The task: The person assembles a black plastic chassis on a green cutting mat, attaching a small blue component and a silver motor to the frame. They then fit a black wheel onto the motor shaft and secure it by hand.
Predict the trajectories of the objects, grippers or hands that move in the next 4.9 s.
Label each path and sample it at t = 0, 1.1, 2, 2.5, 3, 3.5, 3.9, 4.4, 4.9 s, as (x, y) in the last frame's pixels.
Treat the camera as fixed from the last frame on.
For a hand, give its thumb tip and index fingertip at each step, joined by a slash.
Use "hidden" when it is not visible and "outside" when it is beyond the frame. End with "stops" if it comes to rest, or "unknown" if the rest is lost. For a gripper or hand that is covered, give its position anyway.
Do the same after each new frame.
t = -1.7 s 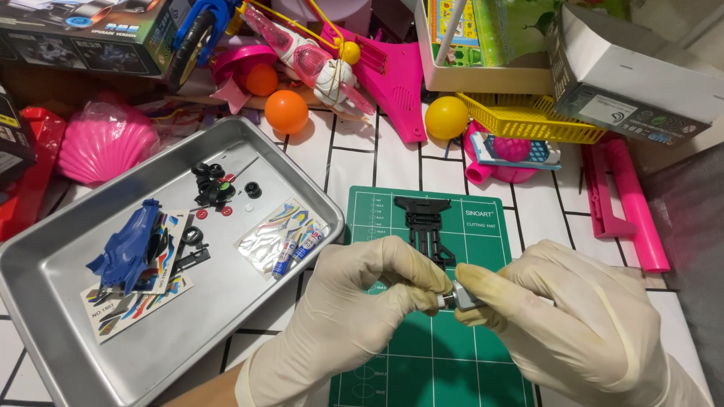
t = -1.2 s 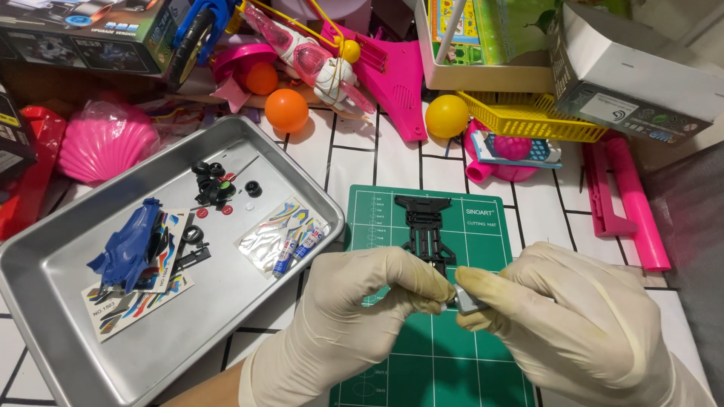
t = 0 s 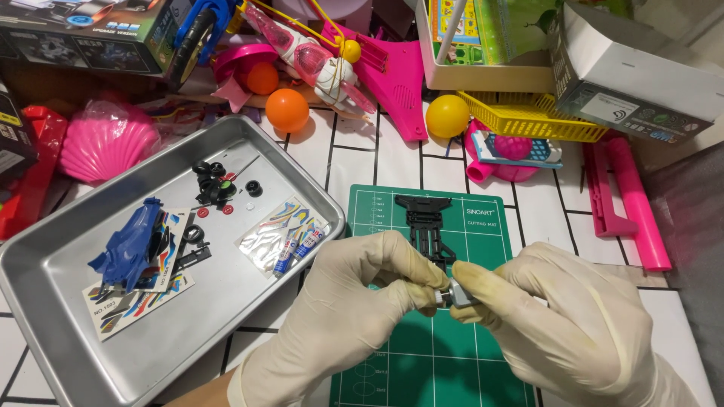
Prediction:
small silver motor with blue cap and white gear: (460, 295) (453, 297) (447, 291) (462, 277) (458, 282) (446, 262) (440, 265) (438, 268) (429, 258)
left hand: (426, 294)/(437, 283) (418, 292)/(428, 291) (425, 289)/(425, 283) (429, 277)/(435, 268) (446, 276)/(474, 245) (444, 293)/(447, 241) (447, 294)/(438, 246) (446, 288)/(432, 251) (424, 300)/(418, 238)
right hand: (473, 280)/(458, 266) (462, 286)/(448, 266) (461, 277)/(448, 261) (454, 292)/(459, 253) (456, 297)/(452, 259) (460, 283)/(454, 238) (459, 282)/(453, 252) (455, 287)/(450, 260) (442, 266)/(439, 256)

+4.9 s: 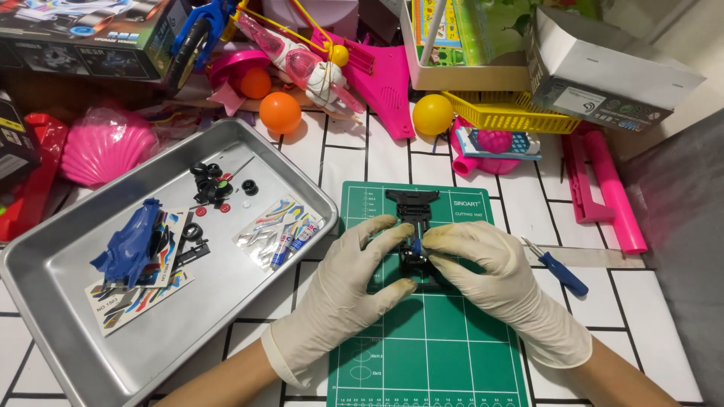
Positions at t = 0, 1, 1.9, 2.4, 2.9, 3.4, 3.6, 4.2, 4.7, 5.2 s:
left hand: (413, 286)/(405, 227) (411, 287)/(414, 238) (415, 286)/(415, 255) (413, 287)/(415, 257) (415, 289)/(413, 255) (412, 289)/(411, 232) (412, 288)/(408, 240) (414, 286)/(410, 248) (413, 287)/(413, 243) (415, 286)/(410, 253)
right hand: (429, 253)/(426, 244) (421, 257)/(418, 253) (420, 258)/(416, 254) (420, 259)/(416, 258) (420, 259)/(415, 259) (426, 256)/(421, 241) (429, 254)/(423, 252) (422, 255)/(425, 257) (430, 252)/(427, 249) (428, 258)/(420, 256)

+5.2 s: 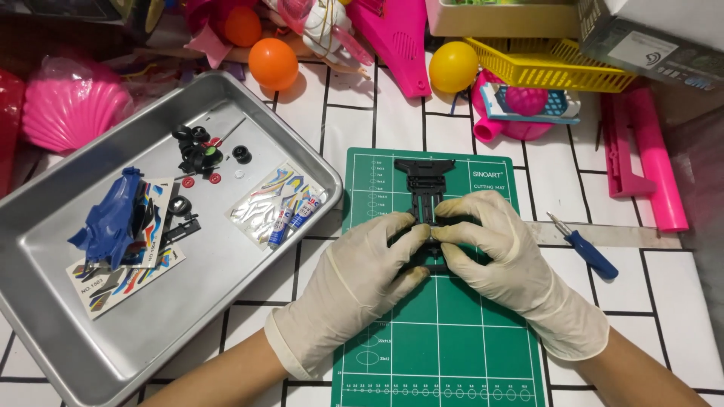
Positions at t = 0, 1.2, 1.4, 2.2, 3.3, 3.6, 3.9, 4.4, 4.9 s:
left hand: (427, 269)/(424, 233) (413, 251)/(408, 193) (414, 250)/(410, 195) (418, 247)/(416, 209) (418, 250)/(411, 218) (421, 247)/(413, 216) (420, 246)/(411, 214) (420, 249)/(414, 203) (421, 249)/(413, 197)
right hand: (443, 238)/(435, 237) (433, 245)/(457, 234) (431, 247)/(456, 236) (422, 249)/(444, 245) (424, 249)/(444, 239) (422, 250)/(443, 240) (420, 253)/(440, 245) (421, 244)/(442, 239) (420, 247)/(435, 234)

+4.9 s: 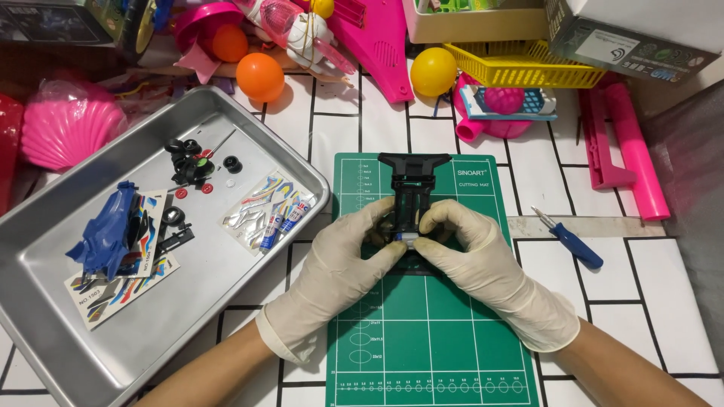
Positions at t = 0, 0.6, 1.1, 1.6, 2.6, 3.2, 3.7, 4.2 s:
left hand: (407, 247)/(397, 196) (409, 244)/(399, 196) (404, 240)/(398, 207) (387, 228)/(389, 194) (377, 209)/(386, 188) (366, 237)/(364, 203) (325, 305)/(329, 278) (181, 184)/(190, 156)
right hand: (407, 245)/(420, 232) (409, 240)/(423, 221) (406, 237)/(418, 211) (433, 226)/(428, 214) (435, 223)/(427, 217) (437, 227)/(431, 222) stops

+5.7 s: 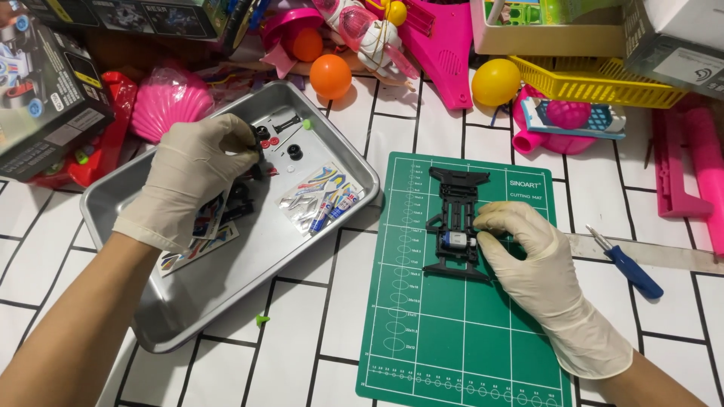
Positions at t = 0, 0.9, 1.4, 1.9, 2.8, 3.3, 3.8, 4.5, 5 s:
black wheel: (294, 151) (292, 140) (293, 135) (425, 221) (486, 242) (486, 242) (492, 235) (484, 237) (479, 236)
thin metal axle: (288, 137) (288, 137) (288, 137) (288, 137) (288, 137) (295, 132) hidden hidden (461, 230)
left hand: (254, 157)/(254, 137) (297, 152)/(301, 128) (304, 151)/(295, 118) (434, 252)/(429, 199) (285, 127)/(292, 114) (282, 136)/(288, 130) (354, 165)/(364, 150) (429, 227)/(446, 220) (426, 224)/(449, 226)
right hand: (480, 232)/(474, 222) (480, 231)/(474, 224) (483, 231)/(476, 222) (474, 247)/(483, 234) (475, 247)/(488, 232) (474, 249)/(484, 232) (479, 239)/(488, 221) (478, 244)/(484, 220) (474, 243)/(482, 224)

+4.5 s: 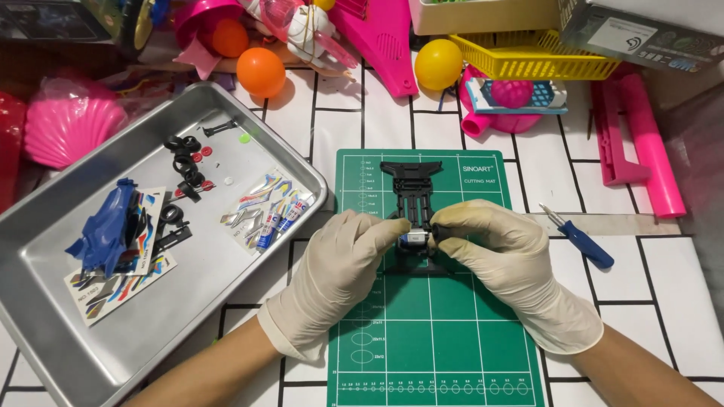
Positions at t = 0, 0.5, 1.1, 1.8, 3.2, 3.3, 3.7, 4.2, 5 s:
black wheel: (440, 234) (436, 233) (433, 243) (432, 252) (426, 255) (426, 257) (426, 261) (423, 267) (423, 273)
thin metal axle: hidden (417, 234) (414, 243) (415, 254) (411, 256) (412, 258) (412, 260) (412, 266) (411, 270)
left hand: (384, 231)/(400, 222) (380, 228)/(403, 228) (375, 237)/(403, 234) (367, 247)/(397, 249) (357, 251)/(393, 248) (357, 252)/(393, 254) (357, 251)/(394, 255) (354, 258)/(394, 258) (351, 262)/(393, 263)
right hand: (436, 241)/(439, 216) (431, 241)/(437, 220) (428, 250)/(431, 230) (430, 264)/(433, 244) (423, 269)/(423, 244) (424, 270)/(424, 245) (416, 274)/(426, 251) (413, 281)/(426, 255) (404, 288)/(424, 260)

